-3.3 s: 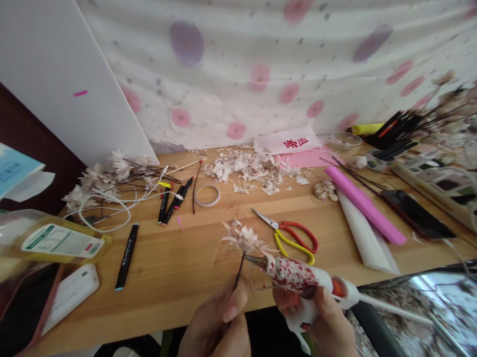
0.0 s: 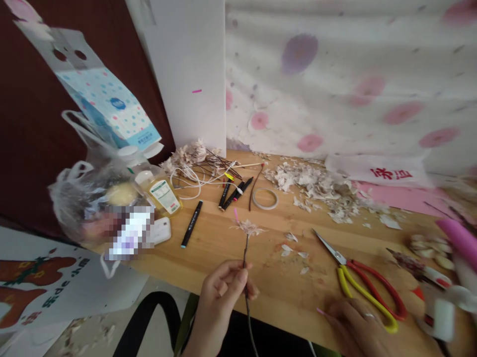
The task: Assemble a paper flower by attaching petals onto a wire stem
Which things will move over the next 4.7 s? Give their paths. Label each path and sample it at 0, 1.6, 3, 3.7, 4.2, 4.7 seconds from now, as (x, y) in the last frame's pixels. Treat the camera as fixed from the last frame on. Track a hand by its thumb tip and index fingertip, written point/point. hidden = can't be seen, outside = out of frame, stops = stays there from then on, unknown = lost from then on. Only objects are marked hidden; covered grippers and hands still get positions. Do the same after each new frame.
pale paper flower on wire stem: (247, 238) (254, 240) (283, 268) (288, 270) (289, 270) (283, 261)
small pink paper strip: hidden (296, 281) (291, 267) (299, 272) (296, 271) (289, 265)
left hand: (246, 265)/(249, 267) (257, 263)/(258, 259) (289, 307)/(279, 272) (296, 315)/(285, 274) (289, 328)/(280, 270) (272, 315)/(273, 266)

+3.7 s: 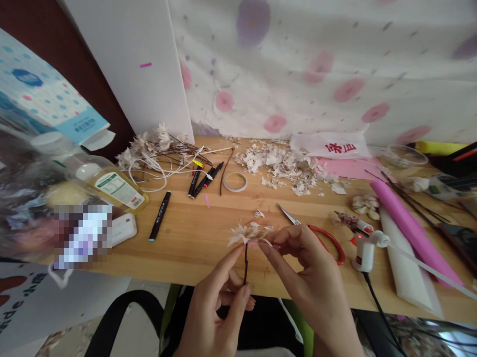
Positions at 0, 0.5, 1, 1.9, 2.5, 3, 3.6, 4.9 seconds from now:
pale paper flower on wire stem: (247, 243) (245, 243) (236, 236) (234, 235) (245, 234) (243, 235) (245, 236) (251, 244)
small pink paper strip: (253, 243) (251, 242) (243, 238) (245, 237) (257, 234) (249, 233) (249, 234) (254, 244)
left hand: (251, 280)/(244, 248) (241, 292)/(238, 244) (223, 285)/(227, 242) (231, 283)/(232, 274) (251, 273)/(254, 272) (249, 276)/(253, 275) (245, 264)/(254, 279) (254, 270)/(267, 280)
right hand: (264, 242)/(272, 248) (264, 242)/(273, 249) (256, 241)/(264, 246) (257, 234)/(269, 242) (262, 231)/(278, 240) (260, 234)/(270, 240) (258, 234)/(265, 239) (261, 240)/(272, 247)

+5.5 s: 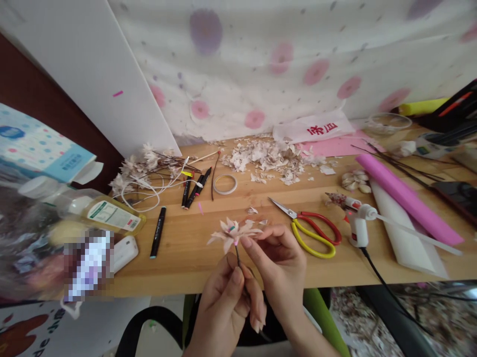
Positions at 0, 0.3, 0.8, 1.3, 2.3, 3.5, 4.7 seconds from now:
pale paper flower on wire stem: (236, 242) (240, 240) (252, 242) (254, 240) (258, 232) (259, 227) (270, 238)
small pink paper strip: (236, 242) (241, 241) (253, 242) (256, 240) (259, 235) hidden hidden
left hand: (237, 266)/(251, 277) (242, 268)/(255, 281) (254, 265)/(270, 286) (252, 261)/(264, 280) (253, 250)/(254, 264) (255, 252)/(267, 264) (270, 277)/(282, 288)
right hand: (241, 238)/(255, 241) (246, 240)/(261, 245) (258, 240)/(276, 251) (260, 239)/(277, 249) (256, 230)/(252, 235) (260, 230)/(254, 234) (276, 240)/(273, 247)

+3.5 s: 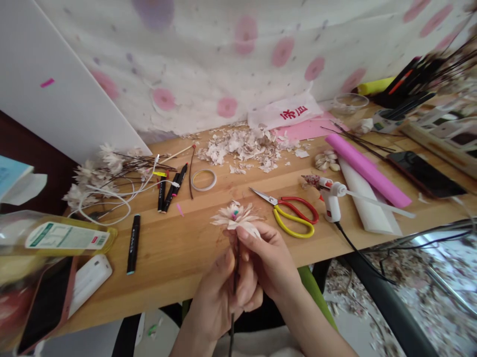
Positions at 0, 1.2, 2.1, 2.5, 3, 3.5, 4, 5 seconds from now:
pale paper flower on wire stem: (236, 224) (248, 235) (256, 232) (239, 228) (239, 233) (240, 234) (241, 232) (226, 233)
left hand: (235, 252)/(247, 262) (251, 276)/(265, 285) (255, 279)/(262, 303) (240, 276)/(248, 289) (239, 271)/(250, 285) (237, 269)/(248, 285) (240, 278)/(247, 298) (234, 264)/(236, 280)
right hand: (237, 228)/(232, 232) (252, 238)/(251, 244) (261, 240)/(248, 250) (250, 240)/(238, 244) (241, 240)/(238, 244) (241, 241)/(239, 242) (245, 243)/(238, 246) (221, 236)/(221, 241)

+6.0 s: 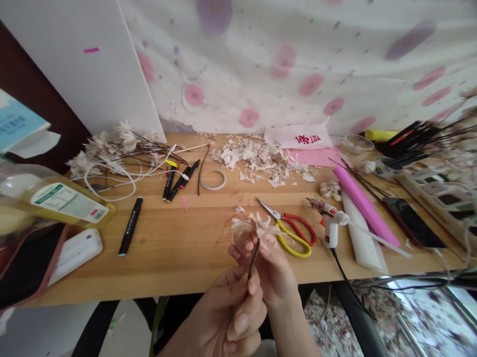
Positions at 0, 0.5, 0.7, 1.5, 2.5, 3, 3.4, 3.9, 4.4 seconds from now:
pale paper flower on wire stem: (256, 235) (251, 231) (249, 228) (247, 226) (244, 229) (229, 224) (233, 225) (217, 225) (203, 233)
left hand: (246, 275)/(254, 289) (247, 261)/(248, 279) (247, 261)/(252, 281) (243, 259)/(249, 280) (231, 271)/(229, 291) (216, 279)/(209, 290) (223, 260)/(209, 284) (210, 261)/(219, 270) (201, 268)/(213, 281)
right hand: (258, 240)/(254, 245) (249, 236)/(249, 240) (247, 236)/(248, 242) (248, 231)/(248, 236) (246, 232)/(242, 238) (238, 225)/(227, 234) (236, 225)/(226, 234) (242, 225)/(233, 231) (236, 242)/(228, 239)

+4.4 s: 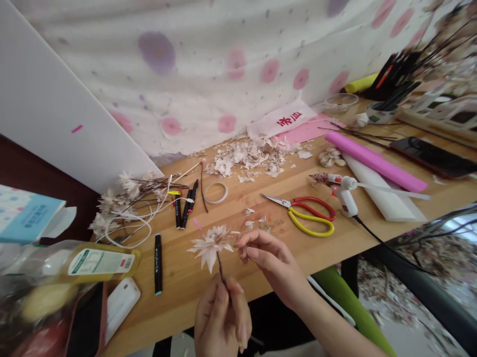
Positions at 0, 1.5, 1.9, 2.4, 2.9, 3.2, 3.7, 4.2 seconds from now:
pale paper flower on wire stem: (215, 250) (226, 242) (167, 242) (206, 233) (228, 241) (223, 233) (225, 237) (226, 245)
left hand: (224, 283)/(239, 293) (235, 264)/(240, 270) (188, 255)/(193, 260) (236, 248)/(238, 254) (245, 253)/(250, 258) (238, 250)/(245, 254) (237, 254)/(246, 274) (245, 262)/(250, 264)
right hand: (244, 249)/(239, 248) (271, 281)/(275, 302) (319, 220)/(317, 228) (260, 240)/(257, 241) (256, 257)/(238, 251) (260, 252)/(246, 250) (254, 257)/(237, 254) (248, 262)/(231, 259)

